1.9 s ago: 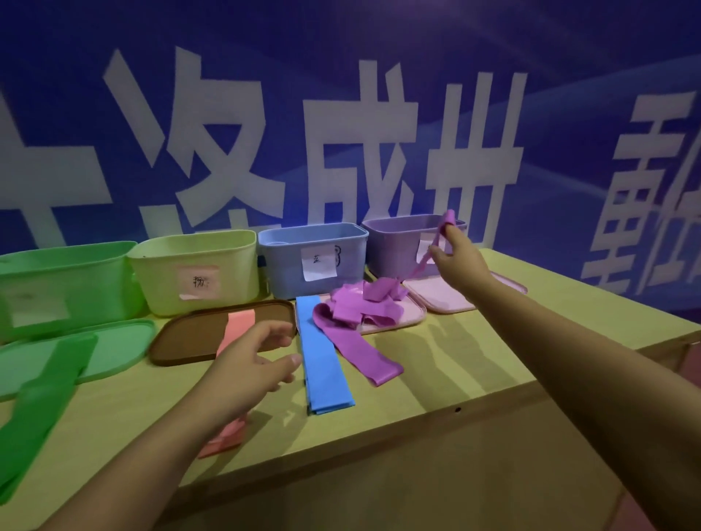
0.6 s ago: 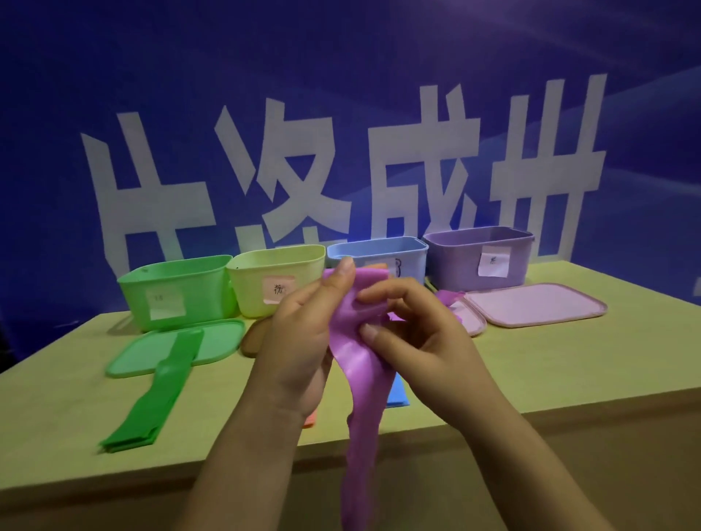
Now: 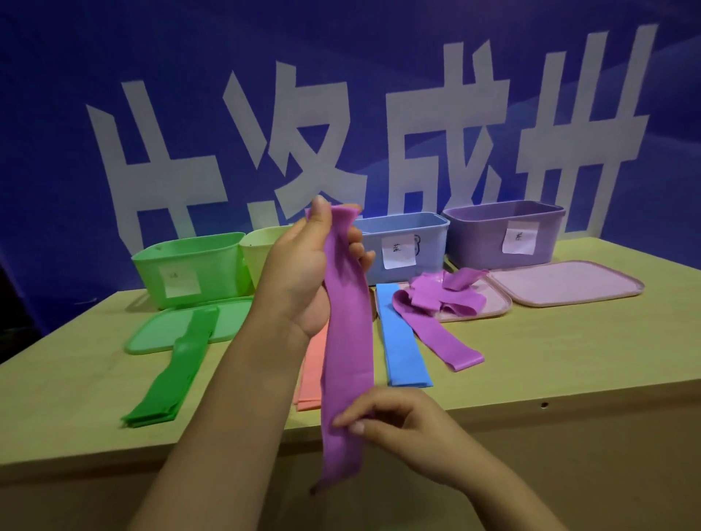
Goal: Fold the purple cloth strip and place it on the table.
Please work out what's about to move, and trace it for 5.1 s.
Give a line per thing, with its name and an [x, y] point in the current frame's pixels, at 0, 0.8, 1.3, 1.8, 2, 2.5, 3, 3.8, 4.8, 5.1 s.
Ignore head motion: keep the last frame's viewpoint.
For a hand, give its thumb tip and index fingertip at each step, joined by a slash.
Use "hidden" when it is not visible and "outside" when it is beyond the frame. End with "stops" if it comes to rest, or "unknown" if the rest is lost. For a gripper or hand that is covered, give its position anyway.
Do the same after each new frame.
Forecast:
purple cloth strip: [348, 342] [330, 328] [347, 358] [367, 389] [365, 386] [357, 376] [329, 387] [347, 374] hidden hidden
purple cloth strip: [435, 334] [435, 334] [435, 334] [424, 288] [418, 251] [417, 294] [354, 362] [371, 380] [369, 376] [360, 379]
left hand: [328, 200]/[362, 211] [320, 210]/[300, 168] [331, 263]/[343, 242] [345, 326]/[360, 296] [345, 327]/[355, 295] [336, 303]/[344, 289] [355, 322]/[361, 310] [352, 328]/[334, 282] [360, 332]/[371, 316] [352, 323]/[358, 313]
right hand: [345, 420]/[330, 421] [353, 467]/[341, 463] [425, 365]/[414, 345] [440, 271]/[429, 285] [447, 217]/[436, 222] [413, 147]/[386, 165] [355, 282]/[352, 273] [370, 343]/[375, 322] [364, 331]/[376, 322] [368, 362]/[405, 335]

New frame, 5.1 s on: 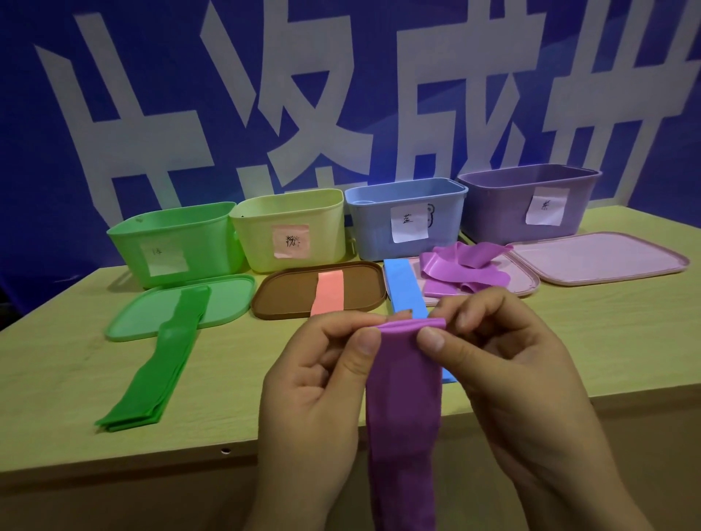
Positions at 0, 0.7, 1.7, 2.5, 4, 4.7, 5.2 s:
purple cloth strip: [403, 425] [393, 421] [371, 367] [370, 348] [349, 279] [384, 411] [368, 433]
left hand: [382, 331]/[386, 313] [414, 329]/[413, 306] [348, 241]/[346, 184] [348, 232]/[389, 218] [307, 126]/[348, 85] [383, 309]/[414, 265] [369, 359]/[391, 322]
right hand: [400, 379]/[454, 344] [406, 349]/[443, 322] [348, 421]/[319, 400] [365, 403]/[339, 377] [338, 520]/[320, 464] [467, 317]/[472, 317] [472, 281]/[477, 284]

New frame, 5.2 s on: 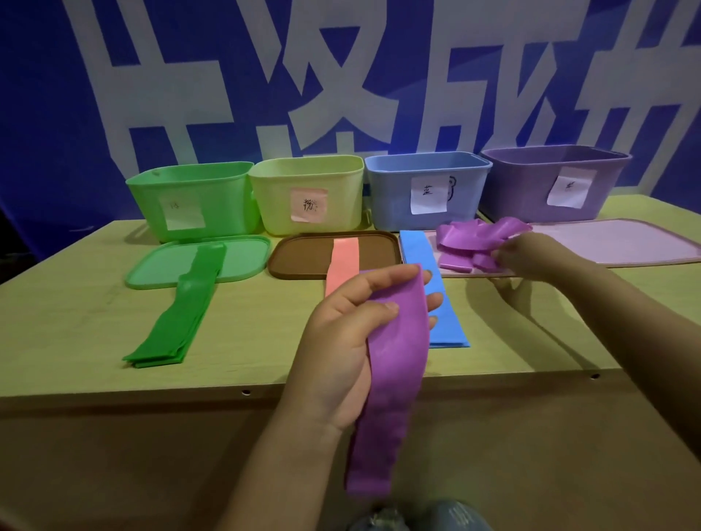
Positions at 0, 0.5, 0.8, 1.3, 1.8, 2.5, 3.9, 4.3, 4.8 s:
purple cloth strip: [392, 378] [392, 383] [388, 357] [418, 353] [448, 334] [473, 321] [466, 317] [520, 309] [582, 283]
purple cloth strip: [484, 243] [461, 181] [504, 166] [493, 225] [527, 230] [615, 255] [539, 293] [638, 271] outside
purple cloth strip: hidden [469, 240] [487, 261] [514, 298] [547, 293] [593, 290] [541, 232] [647, 296] [647, 296]
left hand: [396, 312]/[424, 276] [395, 296]/[408, 264] [395, 291]/[407, 260] [429, 285]/[434, 260] [491, 229]/[473, 191] [522, 200]/[529, 206] [470, 199]/[486, 188] [531, 176]/[542, 156] [671, 63]/[666, 5]
right hand: [491, 254]/[495, 258] [503, 148]/[499, 128] [538, 109]/[539, 69] [551, 162]/[512, 134] [582, 170]/[559, 133] [614, 205]/[609, 191] [540, 213]/[532, 210] [625, 115]/[567, 135] outside/[661, 26]

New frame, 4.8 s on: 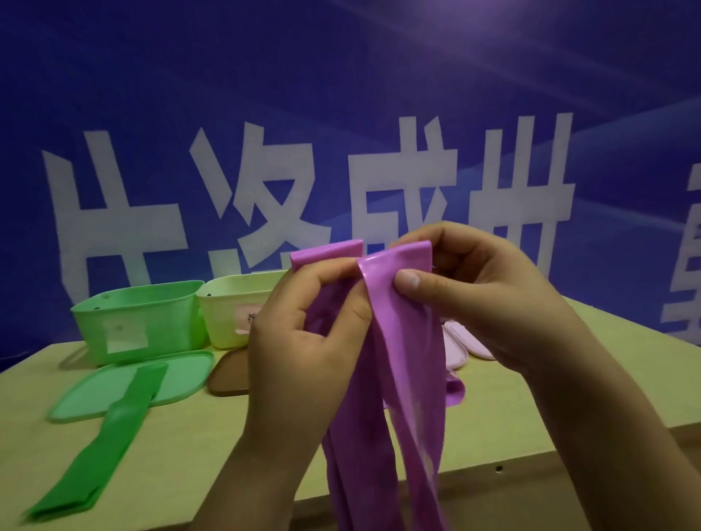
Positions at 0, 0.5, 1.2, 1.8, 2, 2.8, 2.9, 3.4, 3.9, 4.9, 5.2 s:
purple cloth strip: [356, 411] [227, 504] [216, 499] [231, 509] [220, 507] [196, 509] [203, 504] [237, 505] [266, 481] hidden hidden
purple cloth strip: [414, 383] [296, 457] [263, 448] [261, 419] [269, 433] [342, 390] [320, 465] [277, 497] [309, 479] [294, 472] [299, 484]
left hand: [382, 280]/[375, 251] [275, 341]/[287, 318] [239, 322]/[246, 315] [212, 319]/[227, 314] [204, 332]/[222, 334] [200, 368]/[200, 341] [207, 358]/[210, 339] [281, 387]/[290, 355] [283, 387]/[298, 344] [262, 395]/[291, 344] [283, 400]/[297, 350]
right hand: [406, 282]/[386, 253] [305, 354]/[290, 336] [272, 413]/[290, 357] [314, 526]/[318, 492] [349, 486]/[371, 467] [432, 399]/[439, 393] [415, 459]/[417, 436] [297, 399]/[289, 355] [301, 378]/[302, 375] [309, 382]/[303, 359] [305, 383]/[299, 371]

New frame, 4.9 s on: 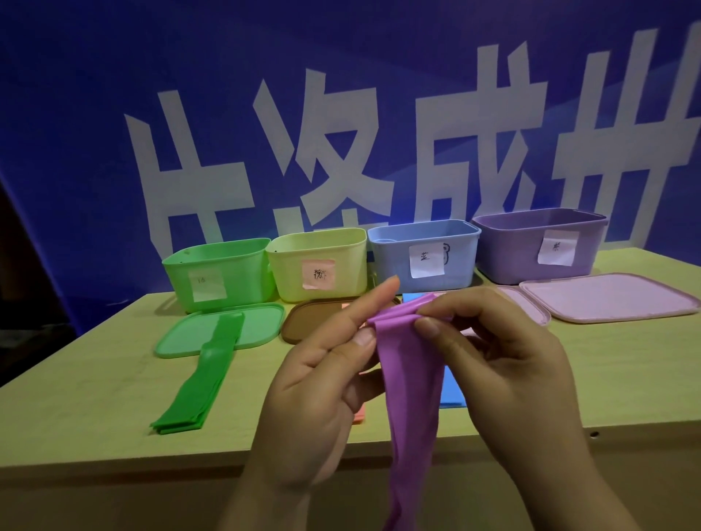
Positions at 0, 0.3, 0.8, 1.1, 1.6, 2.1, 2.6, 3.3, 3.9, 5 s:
purple cloth strip: [412, 411] [419, 422] [412, 430] [395, 436] [401, 441] [398, 432] [398, 434] [386, 378] [386, 376] [358, 363]
left hand: [369, 336]/[401, 285] [395, 340]/[406, 291] [409, 344]/[407, 290] [395, 352]/[393, 308] [394, 381]/[392, 349] [406, 335]/[412, 314] [385, 302]/[417, 297] [371, 260]/[408, 251] [362, 245]/[400, 238] [318, 225]/[348, 220]
right hand: [424, 323]/[413, 300] [418, 325]/[410, 313] [407, 334]/[412, 326] [406, 350]/[414, 326] [392, 355]/[415, 342] [391, 367]/[412, 353] [383, 407]/[366, 394] [382, 436]/[361, 415] [381, 427]/[356, 397] [376, 483]/[357, 481]

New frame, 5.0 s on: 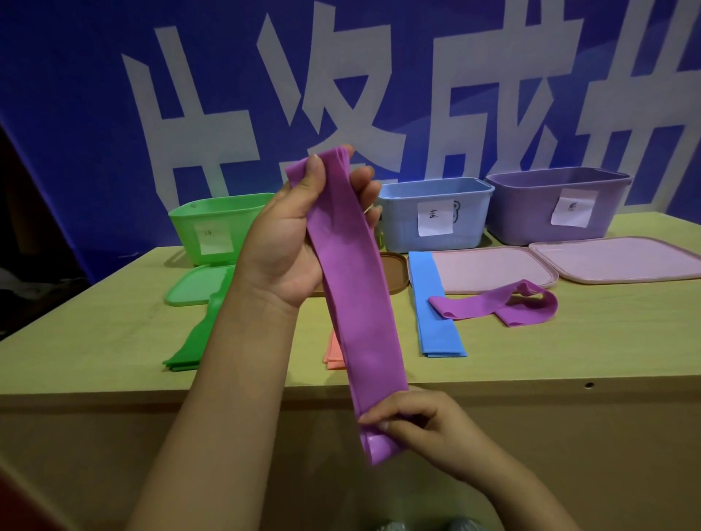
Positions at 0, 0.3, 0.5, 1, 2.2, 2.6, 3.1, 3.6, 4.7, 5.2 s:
purple cloth strip: [359, 307] [350, 301] [345, 301] [345, 288] [374, 382] [388, 384] [410, 363] [394, 368] [412, 368] hidden
purple cloth strip: [501, 303] [501, 303] [501, 303] [501, 303] [508, 294] [506, 288] [537, 227] [469, 374] [447, 350] [449, 353]
left hand: [322, 164]/[353, 158] [303, 156]/[335, 148] [299, 156]/[331, 150] [310, 147]/[336, 150] [363, 303]/[385, 295] [370, 303]/[393, 296] [381, 284]/[412, 261] [395, 276]/[371, 227] [438, 305]/[438, 277] [445, 306]/[442, 274]
right hand: [373, 418]/[355, 414] [371, 430]/[357, 423] [372, 447]/[359, 430] [367, 428]/[351, 404] [436, 307]/[426, 287] [467, 246]/[465, 241] [565, 64]/[582, 47] [469, 272]/[462, 252] [455, 305]/[462, 287] [441, 307]/[452, 292]

